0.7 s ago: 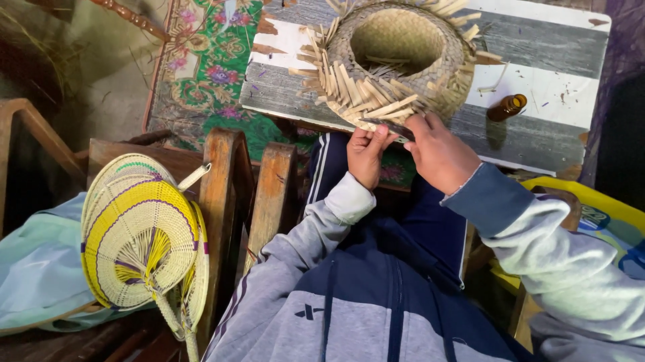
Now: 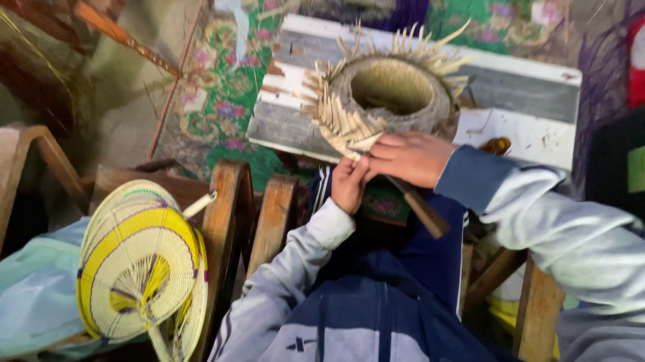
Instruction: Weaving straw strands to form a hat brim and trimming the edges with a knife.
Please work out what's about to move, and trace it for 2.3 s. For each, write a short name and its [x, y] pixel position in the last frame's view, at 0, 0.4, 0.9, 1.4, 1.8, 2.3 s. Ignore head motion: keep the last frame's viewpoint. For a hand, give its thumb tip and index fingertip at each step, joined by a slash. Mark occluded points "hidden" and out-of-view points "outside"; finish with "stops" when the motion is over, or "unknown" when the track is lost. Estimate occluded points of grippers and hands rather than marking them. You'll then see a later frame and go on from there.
knife with wooden handle: [415, 201] [400, 195] [396, 197] stops
right hand: [381, 162]/[371, 161] [383, 153]/[373, 148] [363, 152]/[366, 149] [358, 151]/[356, 147] [353, 152]/[356, 149] [356, 153]/[363, 151]

